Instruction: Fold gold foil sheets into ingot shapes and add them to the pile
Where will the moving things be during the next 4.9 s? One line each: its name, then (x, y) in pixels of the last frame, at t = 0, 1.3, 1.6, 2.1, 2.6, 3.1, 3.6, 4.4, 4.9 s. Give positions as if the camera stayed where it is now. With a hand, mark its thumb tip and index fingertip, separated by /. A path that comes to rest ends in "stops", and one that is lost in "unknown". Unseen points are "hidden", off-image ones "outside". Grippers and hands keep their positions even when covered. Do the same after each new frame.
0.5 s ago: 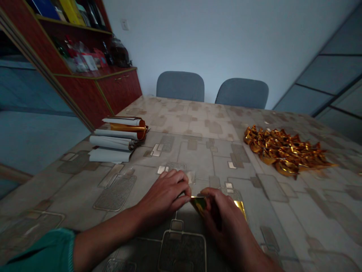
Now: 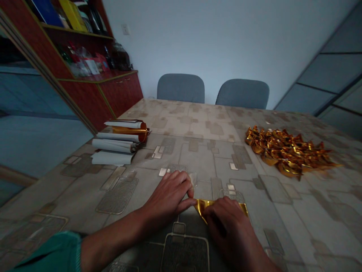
gold foil sheet: (206, 206) (207, 204) (208, 206) (219, 207) (217, 207) (216, 209) (216, 210) (206, 210) (206, 204)
left hand: (197, 202)/(191, 198) (193, 198)/(190, 198) (193, 198)/(190, 198) (192, 195)/(187, 194) (197, 225)/(206, 217) (194, 226)/(206, 220) (189, 216)/(199, 211) (199, 246)/(208, 225) (200, 247)/(209, 221)
right hand: (210, 213)/(206, 223) (206, 211)/(203, 216) (206, 213)/(204, 221) (204, 231)/(198, 211) (207, 234)/(198, 216) (212, 236)/(200, 224) (215, 248)/(201, 235) (215, 219)/(209, 216) (206, 199)/(205, 193)

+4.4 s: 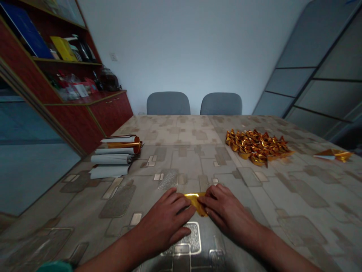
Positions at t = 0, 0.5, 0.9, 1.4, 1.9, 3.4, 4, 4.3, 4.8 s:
gold foil sheet: (196, 202) (196, 198) (199, 198) (200, 208) (203, 215) (189, 212) (184, 213) stops
left hand: (192, 232)/(198, 214) (193, 233)/(199, 211) (191, 213)/(196, 206) (189, 200)/(187, 194) (194, 198)/(190, 195) (187, 190)/(191, 192) (180, 206)/(183, 209) (170, 241)/(170, 233) (169, 221)/(170, 229)
right hand: (204, 208)/(199, 207) (196, 194)/(195, 189) (200, 186)/(202, 181) (200, 196)/(201, 193) (195, 202)/(199, 204) (194, 211)/(190, 214) (189, 225)/(190, 221) (187, 221)/(192, 222) (191, 212)/(194, 217)

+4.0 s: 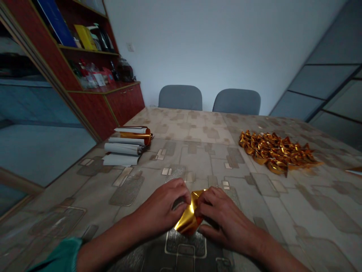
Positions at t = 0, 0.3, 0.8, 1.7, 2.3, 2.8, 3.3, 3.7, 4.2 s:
gold foil sheet: (191, 212) (189, 209) (189, 209) (192, 205) (192, 207) (194, 207) (197, 206) (200, 208) (201, 208)
left hand: (187, 205)/(190, 208) (175, 238)/(176, 230) (175, 218)/(175, 225) (182, 217)/(193, 219) (187, 225)/(191, 227) (179, 228)/(190, 228) (193, 200)/(194, 199) (196, 195)/(198, 192) (196, 194)/(199, 193)
right hand: (196, 226)/(197, 222) (194, 221)/(199, 223) (198, 212)/(201, 218) (196, 213)/(198, 213) (198, 214)/(203, 220) (207, 222)/(203, 234) (206, 221)/(203, 231) (203, 192)/(203, 195) (207, 196)/(206, 197)

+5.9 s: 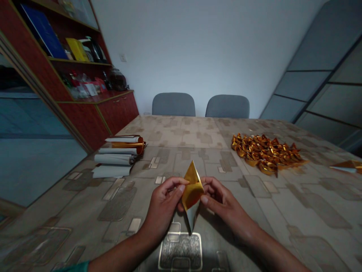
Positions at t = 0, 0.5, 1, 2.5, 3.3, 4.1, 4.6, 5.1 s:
gold foil sheet: (192, 195) (186, 220) (186, 216) (189, 217) (191, 215) (192, 214) (190, 214) (195, 214)
left hand: (187, 186)/(187, 187) (192, 202)/(193, 206) (188, 199)/(192, 207) outside/(189, 237) (182, 245)/(187, 240) (189, 229)/(192, 209) (188, 229)/(190, 210) (186, 228)/(191, 217)
right hand: (200, 199)/(197, 186) (200, 235)/(187, 225) (187, 222)/(192, 229) (191, 222)/(186, 219) (199, 219)/(188, 212) (199, 218)/(194, 200) (192, 219)/(192, 217) (201, 199)/(198, 197)

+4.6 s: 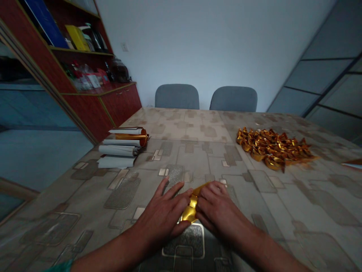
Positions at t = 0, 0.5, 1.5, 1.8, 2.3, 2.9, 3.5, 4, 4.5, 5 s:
gold foil sheet: (193, 206) (198, 206) (198, 186) (198, 191) (198, 193) (202, 192) (204, 191) (206, 205) (207, 206) (203, 204)
left hand: (191, 219)/(193, 201) (188, 218)/(194, 208) (194, 177)/(197, 182) (195, 179)/(201, 188) (195, 180)/(195, 182) (192, 191)/(194, 199) (202, 206)/(204, 209) (204, 208)/(205, 212) (210, 211)/(207, 213) (201, 217)/(202, 205)
right hand: (194, 210)/(195, 208) (203, 192)/(201, 189) (205, 192)/(214, 195) (206, 190)/(213, 197) (205, 193)/(208, 191) (217, 191)/(213, 199) (216, 191)/(209, 192) (214, 198)/(206, 204) (207, 219)/(210, 216) (214, 206)/(215, 215)

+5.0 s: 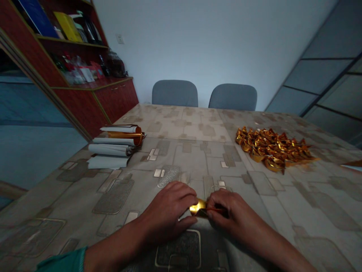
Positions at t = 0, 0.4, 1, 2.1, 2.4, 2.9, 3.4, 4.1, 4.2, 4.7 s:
left hand: (197, 221)/(199, 209) (193, 214)/(195, 216) (197, 224)/(207, 213) (194, 239)/(207, 214) (191, 261)/(207, 216) (184, 258)/(207, 218) (176, 252)/(198, 219) (193, 244)/(192, 227) (193, 243)/(197, 223) (190, 240)/(209, 217)
right hand: (212, 210)/(212, 219) (213, 208)/(215, 212) (210, 208)/(214, 212) (211, 210)/(210, 213) (211, 209)/(209, 214) (206, 209)/(208, 211) (206, 211)/(209, 213) (216, 203)/(212, 203) (218, 202)/(215, 204) (215, 233)/(207, 217)

